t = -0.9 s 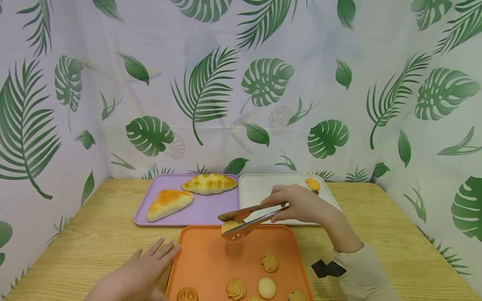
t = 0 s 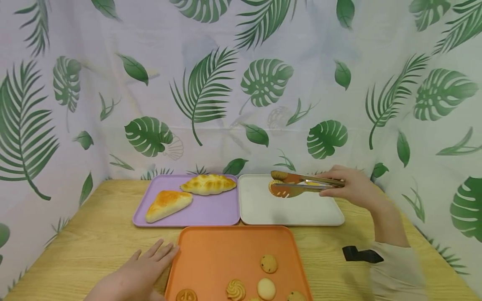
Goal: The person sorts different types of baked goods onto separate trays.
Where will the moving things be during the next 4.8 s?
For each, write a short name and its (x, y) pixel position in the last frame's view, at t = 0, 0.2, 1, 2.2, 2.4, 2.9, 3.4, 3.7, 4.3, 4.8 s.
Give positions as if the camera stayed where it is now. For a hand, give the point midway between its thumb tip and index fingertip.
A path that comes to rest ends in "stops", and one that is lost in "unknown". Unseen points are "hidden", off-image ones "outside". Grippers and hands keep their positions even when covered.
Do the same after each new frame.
metal tongs: (310, 184) (324, 182) (349, 194) (350, 199) (347, 195) (327, 195) (302, 211) (312, 228) (309, 245) (307, 249)
round perforated cracker: (276, 184) (288, 182) (317, 194) (323, 205) stops
right hand: (318, 184) (330, 183) (354, 193) (354, 197) (349, 194) (326, 195) (306, 206) (311, 222) (309, 239) (307, 243)

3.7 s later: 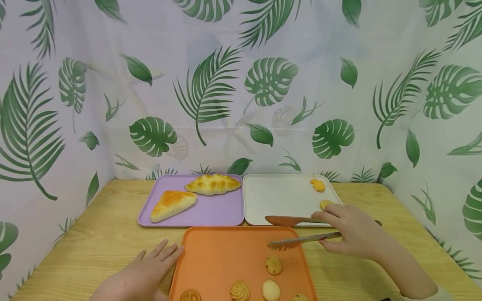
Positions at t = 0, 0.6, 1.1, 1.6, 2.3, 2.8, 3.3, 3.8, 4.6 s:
metal tongs: (318, 230) (314, 247) (312, 250) (317, 242) (341, 218) (341, 194) (330, 181) (322, 180) (319, 182)
chocolate chip cookie: (274, 265) (274, 265) (273, 263) (278, 250) (298, 218) (302, 194) (300, 182) (297, 184) hidden
right hand: (316, 223) (315, 241) (312, 244) (319, 238) (341, 216) (341, 195) (334, 183) (327, 182) (324, 181)

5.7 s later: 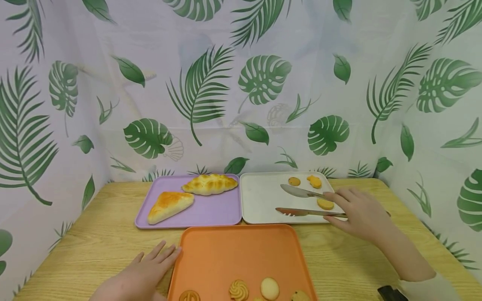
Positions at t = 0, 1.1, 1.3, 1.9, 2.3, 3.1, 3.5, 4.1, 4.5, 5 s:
metal tongs: (324, 205) (308, 263) (307, 267) (306, 268) (309, 262) (341, 223) (343, 210) (340, 196) (337, 199) (333, 203)
plain pale round cookie: (270, 288) (270, 288) (270, 288) (267, 285) (272, 273) (296, 224) (304, 206) (305, 194) (307, 200) (305, 204)
right hand: (324, 202) (310, 254) (309, 259) (308, 261) (313, 254) (340, 221) (345, 208) (342, 196) (341, 198) (337, 202)

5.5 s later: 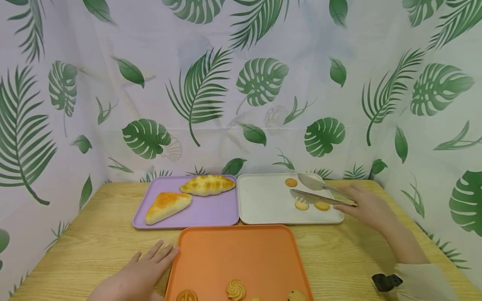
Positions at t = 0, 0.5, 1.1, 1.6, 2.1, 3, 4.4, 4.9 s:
metal tongs: (333, 196) (314, 204) (291, 225) (274, 249) (263, 267) (266, 265) (304, 211) (306, 199)
swirl butter cookie: (236, 290) (236, 290) (236, 290) (236, 290) (236, 290) (235, 285) (269, 213) (276, 199)
right hand: (334, 195) (317, 202) (293, 219) (277, 240) (271, 258) (274, 258) (307, 209) (310, 199)

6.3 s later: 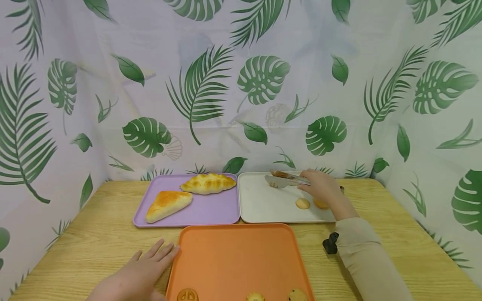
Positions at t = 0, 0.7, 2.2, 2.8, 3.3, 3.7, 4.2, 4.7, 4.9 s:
metal tongs: (297, 180) (296, 181) (310, 226) (293, 263) (290, 274) (293, 265) (291, 269) (291, 267) (292, 264)
scalloped yellow biscuit: (255, 298) (255, 298) (255, 298) (255, 298) (255, 298) (254, 285) (254, 286) (255, 284) (256, 278)
right hand: (301, 179) (303, 180) (310, 221) (295, 253) (292, 265) (294, 256) (293, 261) (294, 260) (297, 257)

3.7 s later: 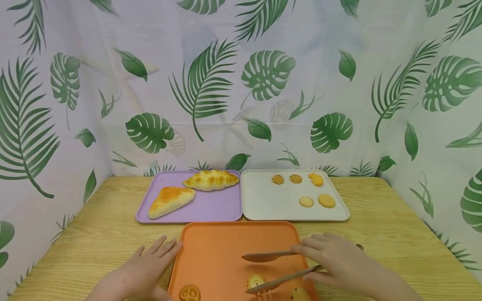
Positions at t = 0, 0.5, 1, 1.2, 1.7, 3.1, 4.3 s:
metal tongs: (296, 264) (295, 268) (294, 266) (296, 263) (309, 245) (318, 196) (312, 197)
scalloped yellow biscuit: (256, 283) (256, 284) (257, 282) (258, 276) (268, 251) (285, 197) (284, 202)
right hand: (298, 255) (297, 260) (298, 260) (300, 257) (311, 240) (321, 196) (317, 194)

